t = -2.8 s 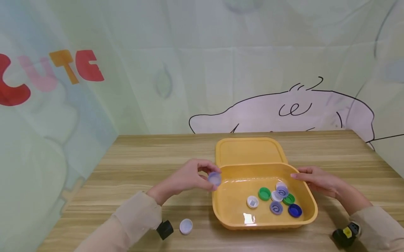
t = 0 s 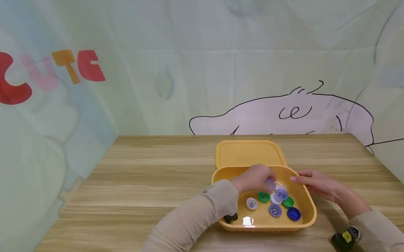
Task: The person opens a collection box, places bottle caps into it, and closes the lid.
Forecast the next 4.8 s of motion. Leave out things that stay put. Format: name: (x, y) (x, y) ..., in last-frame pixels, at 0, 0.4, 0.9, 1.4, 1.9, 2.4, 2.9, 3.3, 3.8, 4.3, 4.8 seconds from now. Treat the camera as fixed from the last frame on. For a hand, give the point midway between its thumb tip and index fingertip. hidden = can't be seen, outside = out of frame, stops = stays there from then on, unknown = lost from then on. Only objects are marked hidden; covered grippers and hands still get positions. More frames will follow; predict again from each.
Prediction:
left hand: (265, 184) (265, 185) (267, 185) (272, 186) (250, 186) (222, 190) (196, 203) (183, 220) (181, 227) (183, 229) (186, 223)

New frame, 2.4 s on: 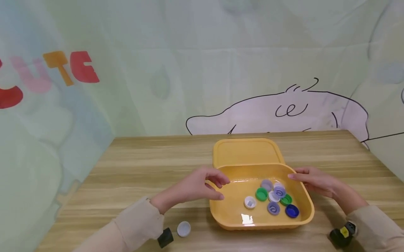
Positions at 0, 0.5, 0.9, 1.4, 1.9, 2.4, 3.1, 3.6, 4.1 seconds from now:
white bottle cap: (184, 229) (184, 229) (184, 229) (184, 229) (185, 228) (187, 223) (191, 207) (199, 196) (208, 191)
left hand: (219, 189) (193, 203) (180, 221) (179, 228) (181, 230) (184, 224) (188, 208) (195, 197) (204, 192)

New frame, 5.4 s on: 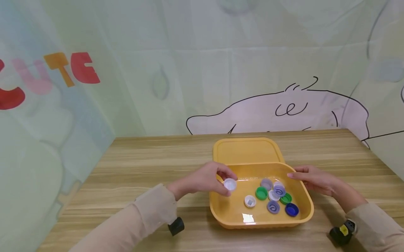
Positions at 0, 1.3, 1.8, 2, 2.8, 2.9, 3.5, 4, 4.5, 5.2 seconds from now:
white bottle cap: (230, 185) (256, 186) (264, 188) (267, 193) (266, 208) (268, 215) stops
left hand: (225, 187) (251, 187) (258, 191) (260, 196) (259, 211) (260, 212) (266, 210) (232, 170) (206, 152) (207, 158)
right hand: (277, 174) (277, 174) (277, 175) (277, 175) (277, 175) (277, 175) (277, 175) (281, 165) (278, 155) (272, 152)

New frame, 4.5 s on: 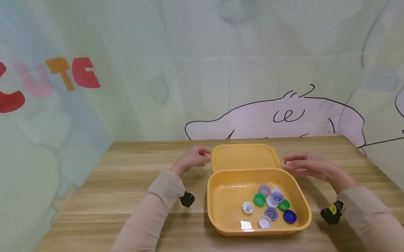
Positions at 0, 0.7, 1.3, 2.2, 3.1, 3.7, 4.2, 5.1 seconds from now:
yellow plastic box lid: (246, 160) (246, 158) (246, 157) (246, 153) (249, 150) (252, 173) (253, 179) (256, 189)
left hand: (204, 157) (205, 162) (210, 155) (206, 149) (206, 145) (207, 164) (206, 167) (212, 165)
right hand: (277, 161) (270, 158) (269, 157) (269, 155) (273, 146) (275, 163) (273, 161) (268, 165)

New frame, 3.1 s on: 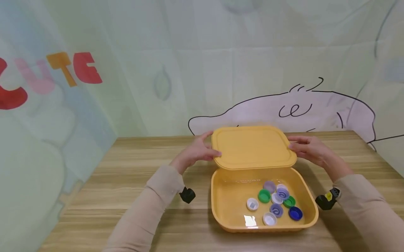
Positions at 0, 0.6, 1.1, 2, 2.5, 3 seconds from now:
yellow plastic box lid: (253, 147) (257, 171) (258, 177) (261, 186) (263, 193) (263, 194)
left hand: (210, 142) (211, 161) (210, 164) (216, 163) (217, 167) (221, 162)
right hand: (278, 143) (280, 160) (278, 158) (273, 162) (276, 167) (276, 157)

